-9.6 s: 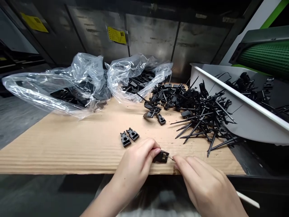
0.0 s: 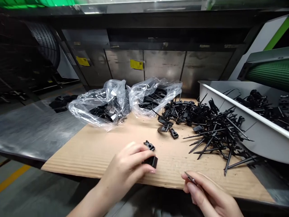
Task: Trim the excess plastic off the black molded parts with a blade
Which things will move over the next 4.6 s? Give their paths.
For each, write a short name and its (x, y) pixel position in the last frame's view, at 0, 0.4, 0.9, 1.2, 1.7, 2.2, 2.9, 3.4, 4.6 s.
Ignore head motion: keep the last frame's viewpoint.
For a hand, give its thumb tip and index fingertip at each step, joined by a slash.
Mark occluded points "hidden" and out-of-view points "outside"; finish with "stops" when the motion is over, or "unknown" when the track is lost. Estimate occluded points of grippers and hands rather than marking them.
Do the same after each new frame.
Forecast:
small metal trimming blade: hidden hidden hidden hidden (196, 177) (184, 179) (184, 177) (185, 176) (189, 178)
black molded plastic buckle: (151, 161) (174, 175) (175, 175) (176, 176) (176, 176) (177, 176) (175, 169) (176, 172) (179, 178)
left hand: (154, 165)/(157, 162) (179, 183)/(178, 172) (178, 180)/(177, 172) (177, 178)/(179, 175) (183, 181)/(181, 176) (181, 180)/(180, 174) (179, 179)/(180, 167) (175, 176)/(183, 171) (175, 178)/(184, 176)

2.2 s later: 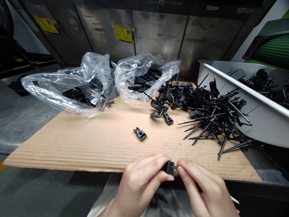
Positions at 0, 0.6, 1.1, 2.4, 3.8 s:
small metal trimming blade: (176, 168) (177, 166) (177, 165) (182, 167) (185, 177)
black molded plastic buckle: (168, 168) (167, 160) (167, 163) (171, 169) (169, 172)
left hand: (173, 173)/(173, 165) (171, 172)/(172, 158) (166, 167)/(176, 162) (166, 169)/(176, 167) (167, 173)/(177, 172)

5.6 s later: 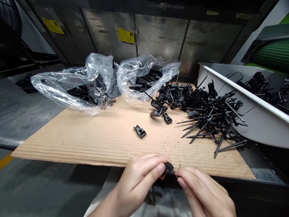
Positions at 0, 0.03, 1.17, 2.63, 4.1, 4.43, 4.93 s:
small metal trimming blade: (175, 174) (175, 173) (186, 181) hidden hidden hidden (170, 165)
black molded plastic buckle: (140, 131) (140, 131) (140, 131) (140, 131) (140, 131) (144, 135) (163, 158)
left hand: (164, 165)/(173, 169) (164, 165)/(172, 169) (167, 161)/(172, 177) (135, 111)/(140, 113) (101, 101)/(104, 95) (144, 140)/(148, 139) (158, 161)/(166, 152)

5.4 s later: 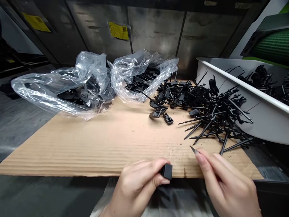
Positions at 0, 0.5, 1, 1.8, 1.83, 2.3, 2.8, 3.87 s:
small metal trimming blade: (195, 151) (178, 166) (189, 177) (186, 173) (185, 169) (176, 179) (193, 164) (189, 175)
black molded plastic buckle: (167, 171) (168, 167) (168, 163) (167, 162) (168, 163) (167, 160) (173, 176) (177, 172)
left hand: (166, 173)/(174, 165) (168, 170)/(173, 162) (166, 166)/(174, 157) (167, 164)/(171, 158) (167, 165)/(172, 159) (166, 164)/(171, 158) (179, 187)/(178, 174) (185, 177)/(183, 177)
right hand: (196, 164)/(191, 156) (184, 168)/(178, 177) (192, 175)/(192, 197) (190, 171)/(195, 197) (190, 168)/(195, 193) (182, 174)/(188, 197) (181, 161)/(179, 167) (202, 185)/(190, 179)

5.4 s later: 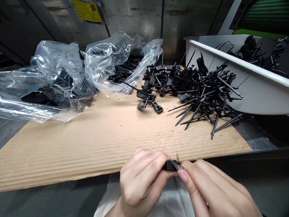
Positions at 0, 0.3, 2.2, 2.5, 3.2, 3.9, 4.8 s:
small metal trimming blade: hidden (187, 150) hidden (172, 160) (174, 157) (174, 167) (175, 171)
black molded plastic buckle: (170, 166) (170, 167) (155, 160) (158, 160) (163, 160) (165, 168) (168, 168)
left hand: (171, 166)/(175, 163) (174, 168)/(174, 168) (164, 162)/(159, 160) (164, 162)/(159, 161) (161, 166)/(167, 154) (162, 168)/(172, 162) (162, 170)/(174, 163)

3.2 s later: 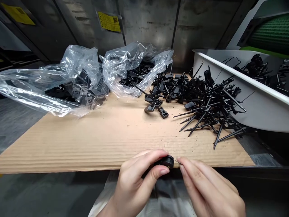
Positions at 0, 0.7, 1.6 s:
small metal trimming blade: (177, 161) (176, 170) (177, 174)
black molded plastic buckle: (166, 162) (168, 169) (171, 169)
left hand: (164, 168)/(171, 156) (165, 169)/(176, 163) (165, 171)/(177, 165)
right hand: (186, 175)/(178, 163) (181, 175)/(182, 197) (180, 178)/(178, 195)

